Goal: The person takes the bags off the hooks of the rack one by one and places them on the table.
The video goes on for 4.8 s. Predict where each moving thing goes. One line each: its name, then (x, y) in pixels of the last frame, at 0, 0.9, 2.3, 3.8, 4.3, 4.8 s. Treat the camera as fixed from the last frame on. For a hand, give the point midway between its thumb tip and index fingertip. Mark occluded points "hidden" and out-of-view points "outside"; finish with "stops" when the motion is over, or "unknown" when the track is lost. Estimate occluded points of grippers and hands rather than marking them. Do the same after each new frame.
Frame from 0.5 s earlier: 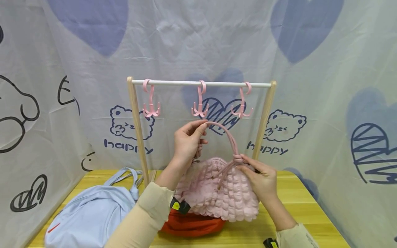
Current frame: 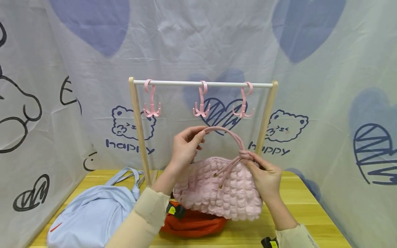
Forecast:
pink quilted handbag: (219, 189) (224, 186) (222, 192) (253, 195) (267, 198) (284, 204)
left hand: (204, 129) (190, 148) (187, 165) (221, 163) (236, 166) (252, 172)
right hand: (242, 155) (246, 152) (249, 154) (281, 157) (292, 160) (303, 163)

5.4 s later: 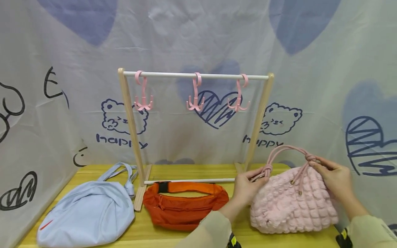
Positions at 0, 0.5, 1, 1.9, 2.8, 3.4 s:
pink quilted handbag: (293, 200) (297, 205) (288, 206) (284, 208) stops
left hand: (262, 170) (263, 172) (255, 180) (254, 180) (248, 173) (226, 155)
right hand: (305, 158) (303, 160) (294, 165) (290, 171) (285, 163) (277, 153)

